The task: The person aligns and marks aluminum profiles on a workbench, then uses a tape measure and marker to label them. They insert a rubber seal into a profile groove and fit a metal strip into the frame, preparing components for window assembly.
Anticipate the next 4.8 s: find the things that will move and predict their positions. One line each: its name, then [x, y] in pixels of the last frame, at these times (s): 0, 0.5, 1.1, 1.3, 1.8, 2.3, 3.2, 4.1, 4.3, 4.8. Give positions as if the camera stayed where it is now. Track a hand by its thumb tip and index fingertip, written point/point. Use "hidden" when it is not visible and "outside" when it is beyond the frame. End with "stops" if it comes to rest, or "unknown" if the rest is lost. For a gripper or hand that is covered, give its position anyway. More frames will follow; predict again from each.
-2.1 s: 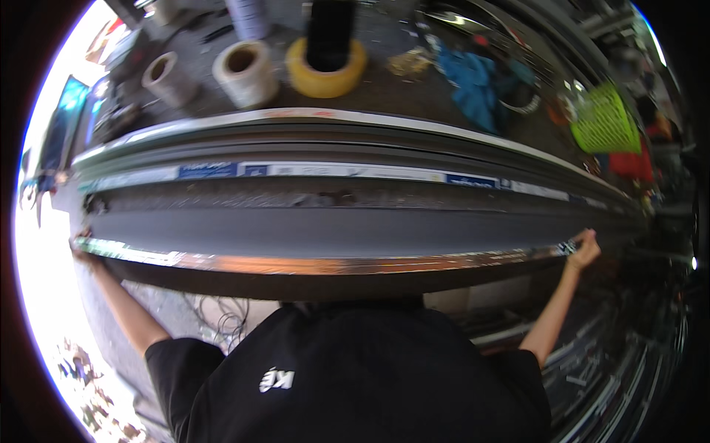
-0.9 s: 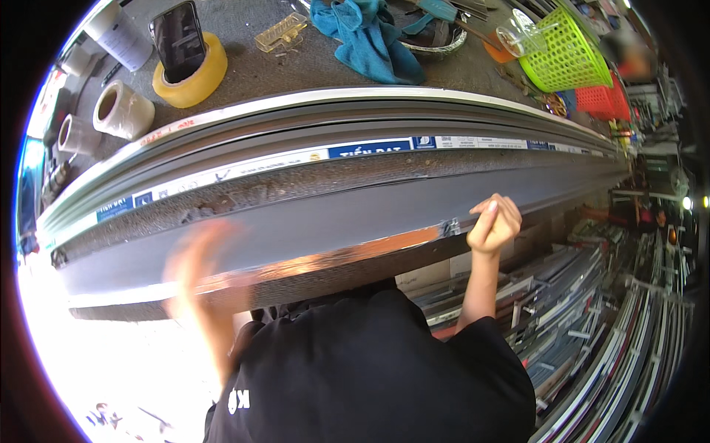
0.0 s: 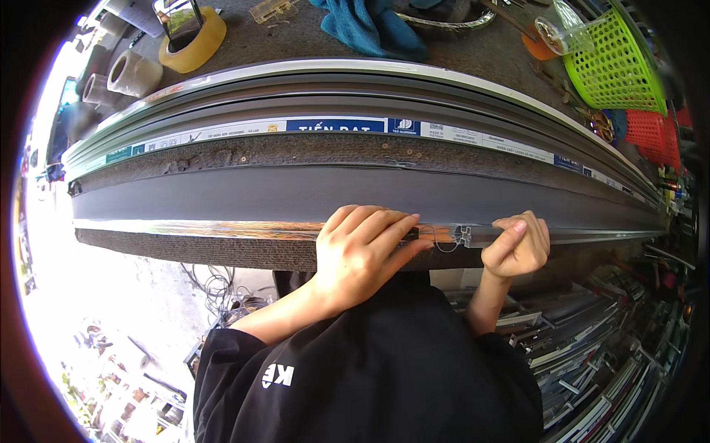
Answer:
long gray pleated screen panel with shiny edge: [333, 195] [352, 198] [356, 206] [356, 207] [261, 195] [312, 179] [293, 154] [383, 175] [389, 177] [124, 208]
aluminum profile with blue and white label: [616, 234] [617, 235] [610, 224] [584, 227] [451, 246] [471, 278] [466, 253] [482, 291] [329, 288] [95, 253]
left hand: [418, 247]/[410, 219] [335, 236]/[314, 193] [109, 223]/[134, 223] [110, 222]/[134, 222] [127, 204]/[143, 219] [324, 253]/[310, 217] [75, 224]/[79, 205] [64, 227]/[74, 204] stops
right hand: [519, 216]/[501, 229] [518, 216]/[499, 228] [518, 206]/[496, 225] [465, 209]/[449, 237] [335, 192]/[334, 219] [348, 192]/[365, 209] [379, 246]/[421, 223] [348, 257]/[388, 231] [261, 257]/[288, 232] [130, 243]/[127, 228]

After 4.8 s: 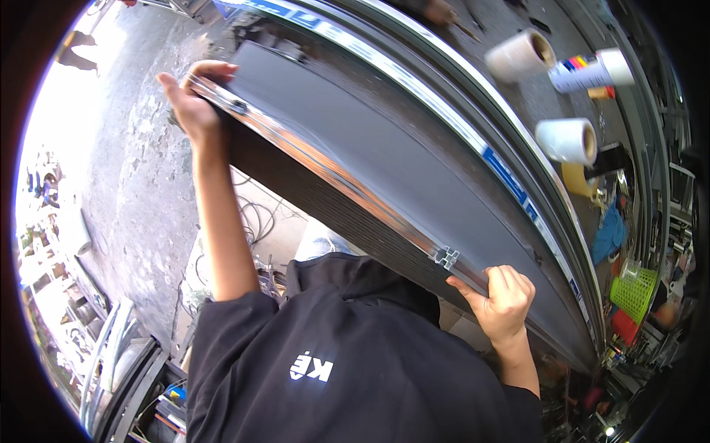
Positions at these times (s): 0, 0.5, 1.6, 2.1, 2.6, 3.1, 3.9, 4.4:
long gray pleated screen panel with shiny edge: [532, 282] [251, 67] [538, 253] stops
aluminum profile with blue and white label: [549, 338] [393, 225] [340, 209] [512, 265] stops
left hand: [155, 83]/[223, 68] [150, 90]/[243, 86] [122, 111]/[173, 74] [176, 72]/[193, 56] [525, 355]/[512, 326] [550, 393]/[546, 384] [569, 385]/[569, 386] [589, 371]/[587, 371]
right hand: [447, 281]/[488, 281] [298, 178]/[341, 170] [245, 148]/[248, 105] [325, 167]/[329, 127] [493, 375]/[503, 375] outside [556, 430]/[560, 425] [585, 394]/[585, 390]

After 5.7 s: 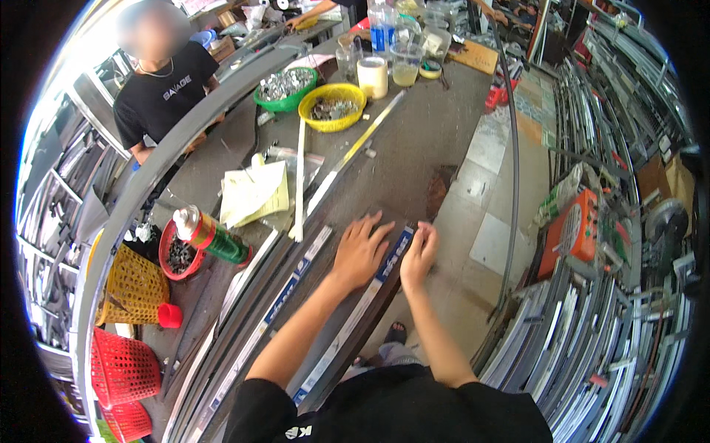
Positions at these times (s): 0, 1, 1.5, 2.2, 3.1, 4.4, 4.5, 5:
left hand: [386, 245]/[390, 224] [395, 237]/[400, 214] [399, 238]/[403, 215] [398, 244]/[386, 214] [402, 245]/[386, 215] [345, 230]/[343, 203] [270, 307]/[261, 268] unknown
right hand: [420, 230]/[419, 225] [420, 226]/[421, 231] [426, 227]/[426, 229] [410, 237]/[413, 227] [394, 238]/[393, 230] [393, 234]/[393, 226] stops

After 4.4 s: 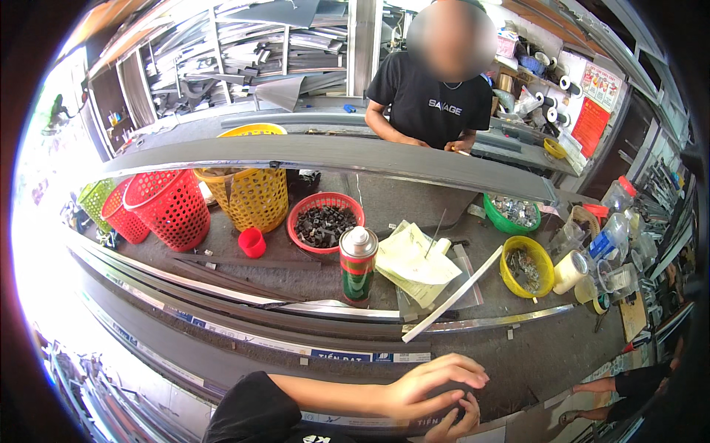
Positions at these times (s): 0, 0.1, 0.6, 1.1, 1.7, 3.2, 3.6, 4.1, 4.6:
left hand: [453, 403]/[474, 389] outside unknown
right hand: [457, 407]/[463, 401] [457, 408]/[463, 401] [459, 406]/[463, 400] [456, 407]/[461, 401] [459, 406]/[463, 401] [458, 405]/[462, 398] [457, 407]/[463, 400] [454, 406]/[463, 398] [393, 367]/[397, 362]

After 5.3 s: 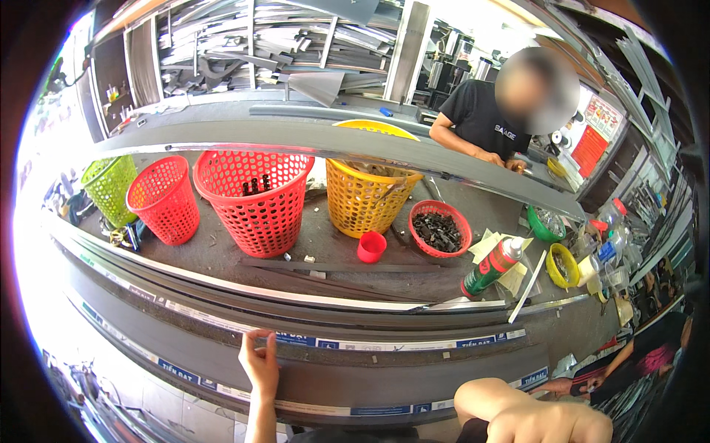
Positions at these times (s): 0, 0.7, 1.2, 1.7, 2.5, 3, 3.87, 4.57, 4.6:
left hand: [271, 335]/[265, 334] [283, 341]/[283, 341] [280, 336]/[276, 336] [276, 339]/[273, 337] [273, 341]/[271, 342] [274, 338]/[272, 338] [274, 333]/[273, 334] [288, 346]/[281, 351] [289, 347]/[281, 353]

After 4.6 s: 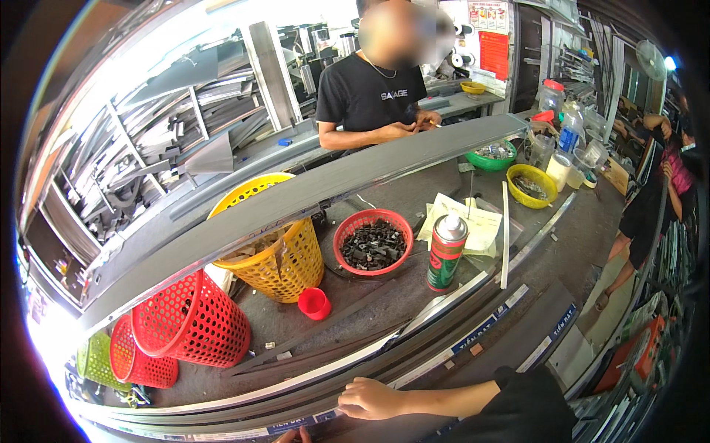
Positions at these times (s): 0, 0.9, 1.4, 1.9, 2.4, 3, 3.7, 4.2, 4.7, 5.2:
thin black rubber seal strip: [394, 337] [394, 337] [394, 337] [394, 337] [386, 341] [390, 324] [378, 359] [389, 360] [404, 349] [413, 341]
left hand: [302, 426]/[302, 433] [299, 425]/[303, 431] [288, 426]/[291, 428] [191, 402]/[177, 407] [292, 384]/[284, 377] [295, 379]/[286, 375] [319, 396]/[308, 386] [323, 398]/[315, 384] [319, 405]/[314, 388] [317, 408]/[311, 393]
right hand: [343, 412]/[346, 407] [332, 402]/[333, 396] [344, 403]/[331, 388] [336, 399]/[332, 381] [395, 331]/[392, 322] [411, 298]/[413, 299] [425, 324]/[418, 326] [438, 325]/[431, 325] [472, 314]/[468, 308] [493, 289]/[490, 280]

